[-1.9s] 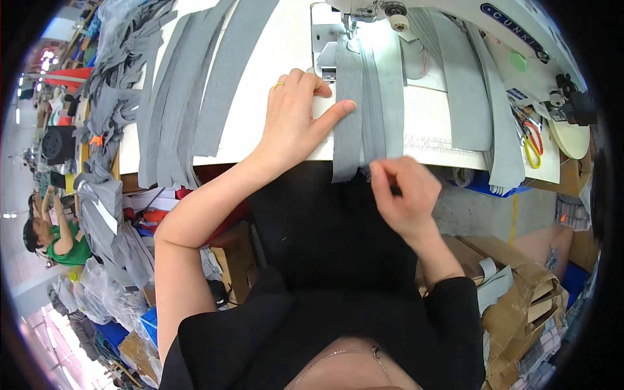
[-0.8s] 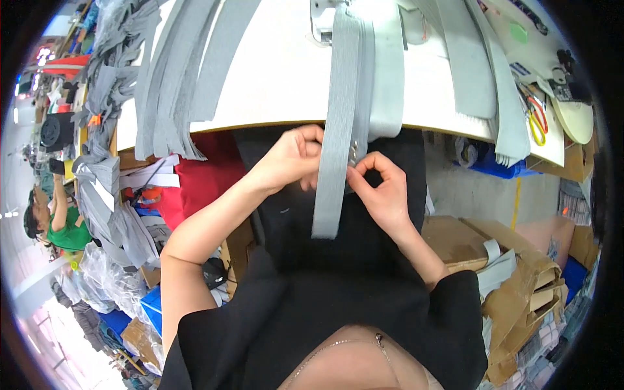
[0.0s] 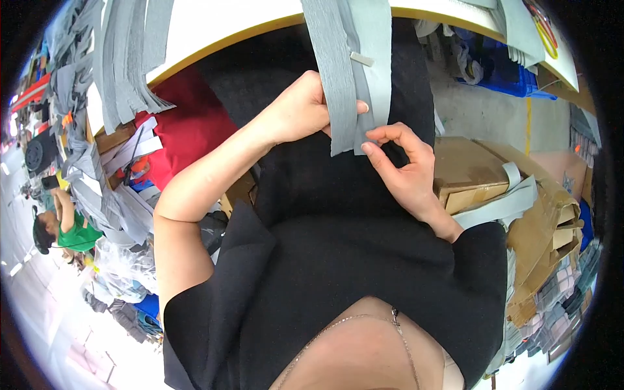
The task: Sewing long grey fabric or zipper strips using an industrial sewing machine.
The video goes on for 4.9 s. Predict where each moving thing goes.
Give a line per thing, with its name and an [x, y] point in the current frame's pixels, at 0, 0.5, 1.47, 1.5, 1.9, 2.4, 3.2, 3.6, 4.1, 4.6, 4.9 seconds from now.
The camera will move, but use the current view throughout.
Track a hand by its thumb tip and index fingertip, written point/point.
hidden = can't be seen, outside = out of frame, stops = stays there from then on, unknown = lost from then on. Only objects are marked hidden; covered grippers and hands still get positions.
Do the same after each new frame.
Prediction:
grey zipper panel with fabric strips: [351, 54] [353, 62] [342, 22] [343, 21] [345, 23] [335, 2] outside outside outside stops
left hand: [364, 110]/[365, 105] [365, 122]/[365, 100] [308, 30]/[321, 31] [304, 28]/[318, 30] [325, 29]/[330, 27] outside outside outside outside outside outside
right hand: [365, 147]/[370, 138] [363, 166]/[373, 150] [363, 169]/[360, 164] [363, 170]/[361, 165] [361, 170]/[360, 165] [360, 165]/[353, 158] [352, 157]/[342, 147] [347, 154]/[339, 142] stops

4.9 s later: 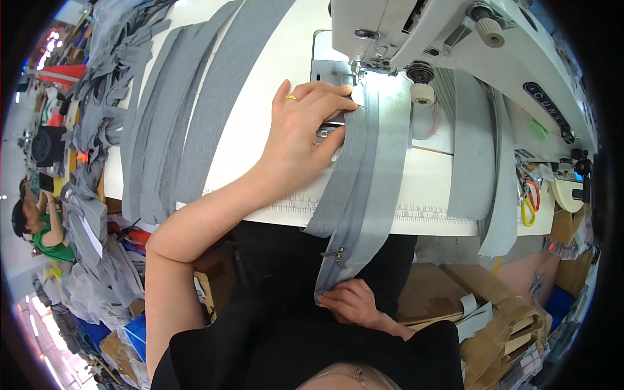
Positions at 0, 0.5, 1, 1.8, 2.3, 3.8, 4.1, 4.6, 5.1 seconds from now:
grey zipper panel with fabric strips: [365, 183] [365, 183] [360, 176] [360, 158] [361, 155] [370, 137] [372, 132] [374, 127] [377, 129]
left hand: [333, 129]/[351, 110] [327, 126]/[348, 107] [330, 127]/[353, 110] [333, 127]/[357, 115] [334, 122]/[350, 109] [343, 126]/[360, 115] [341, 123]/[359, 112] [343, 127]/[358, 113] [342, 133]/[367, 122]
right hand: [325, 303]/[320, 297] [325, 303]/[319, 296] [323, 299]/[318, 294] [322, 282]/[322, 275] [323, 279]/[323, 272] [335, 253]/[336, 246] [333, 241]/[337, 230] [337, 229]/[343, 218] [341, 222]/[344, 212]

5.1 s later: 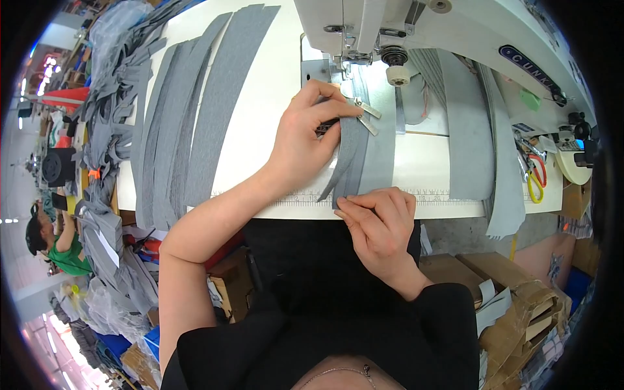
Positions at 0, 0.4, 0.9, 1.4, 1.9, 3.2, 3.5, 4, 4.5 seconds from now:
grey zipper panel with fabric strips: [369, 119] [368, 120] [368, 129] [365, 137] [366, 127] [368, 125] [363, 129] [365, 130] [368, 124]
left hand: [337, 127]/[358, 113] [330, 134]/[355, 124] [333, 139]/[353, 132] [333, 130]/[352, 126] [336, 122]/[338, 105] [329, 112]/[337, 104] [325, 110]/[335, 104] [331, 113]/[338, 103] [340, 120]/[348, 109]
right hand: [344, 213]/[345, 202] [385, 136]/[392, 120] [379, 85]/[384, 77] [381, 168]/[382, 143] [373, 210]/[371, 189] [377, 208]/[370, 197] [382, 210]/[374, 198] [377, 214]/[374, 198] [376, 212]/[371, 199]

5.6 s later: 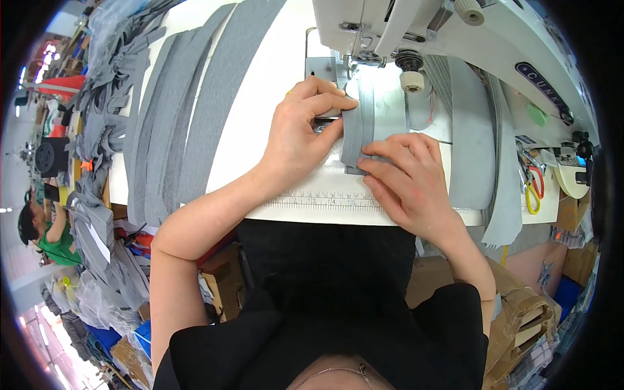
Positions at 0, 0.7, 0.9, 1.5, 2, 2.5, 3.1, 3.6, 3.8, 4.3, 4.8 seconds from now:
grey zipper panel with fabric strips: [371, 107] [370, 101] [369, 95] [369, 88] [368, 75] [369, 73] outside outside hidden hidden hidden
light grey fabric strip: [472, 136] [472, 136] [472, 136] [472, 136] [472, 136] [472, 136] [472, 136] [472, 136] [470, 119] [481, 135] [440, 159]
left hand: [339, 123]/[355, 106] [339, 123]/[352, 108] [339, 121]/[352, 105] [351, 123]/[347, 110] [347, 118]/[342, 103] [350, 125]/[340, 76] [311, 52]/[336, 27] outside outside [297, 82]/[307, 66] [459, 117]/[446, 130]
right hand: [372, 183]/[369, 168] [376, 165]/[379, 157] [378, 152]/[382, 146] [379, 139]/[383, 135] [371, 116]/[378, 106] [366, 109]/[376, 105] [394, 118]/[389, 93] [479, 152]/[479, 139] [484, 147]/[487, 145] [489, 154]/[493, 150] [451, 206]/[457, 199]

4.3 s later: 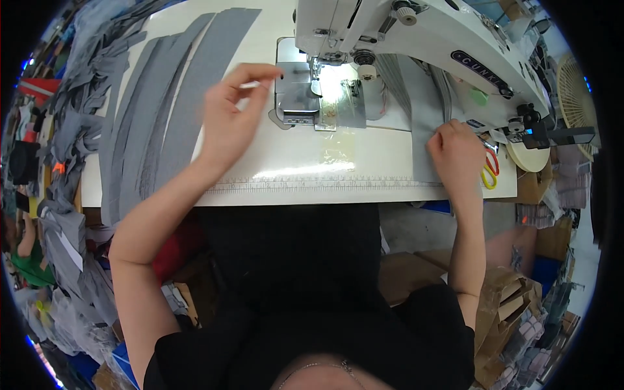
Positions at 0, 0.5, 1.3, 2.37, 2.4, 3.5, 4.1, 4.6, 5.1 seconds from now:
light grey fabric strip: [427, 117] [391, 132] [334, 185] [338, 183] [337, 185] [327, 218] [335, 261] [359, 246] [381, 233]
grey zipper: hidden hidden hidden [76, 78] [74, 75] [271, 143] [321, 213] [333, 201] [351, 173]
left hand: [265, 82]/[275, 68] [406, 104]/[396, 119] [333, 125]/[333, 109] [86, 87]/[79, 87] [82, 83]/[74, 85] [216, 160]/[209, 142] [317, 220]/[324, 202] [342, 180]/[337, 171] [363, 185]/[360, 166]
right hand: [439, 138]/[442, 134] [408, 181]/[412, 173] [360, 105]/[358, 103] [366, 102]/[364, 92] [366, 102]/[364, 91] [370, 167]/[369, 169] [412, 158]/[409, 156] [378, 162]/[375, 153] [390, 155]/[389, 140]

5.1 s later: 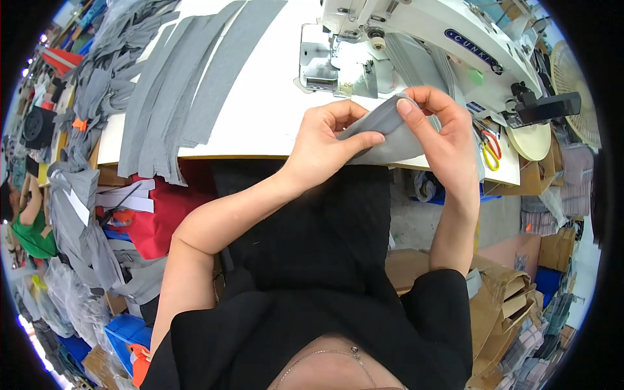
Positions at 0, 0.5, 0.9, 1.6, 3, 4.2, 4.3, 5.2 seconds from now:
light grey fabric strip: [398, 146] [391, 147] [390, 143] [380, 131] [362, 121] stops
grey zipper: [369, 127] [361, 139] [363, 137] [356, 135] [345, 126] stops
left hand: [378, 140]/[375, 125] [373, 118]/[373, 116] [374, 119]/[373, 117] [360, 123]/[357, 103] [332, 135]/[346, 118] [337, 127]/[347, 111] [338, 127]/[347, 111] [237, 50]/[223, 44]
right hand: [401, 106]/[400, 100] [401, 102]/[401, 96] [401, 99]/[404, 94] [369, 85]/[377, 91] [344, 69]/[362, 68] [350, 73]/[348, 60] [350, 73]/[347, 59] [351, 92]/[365, 58]

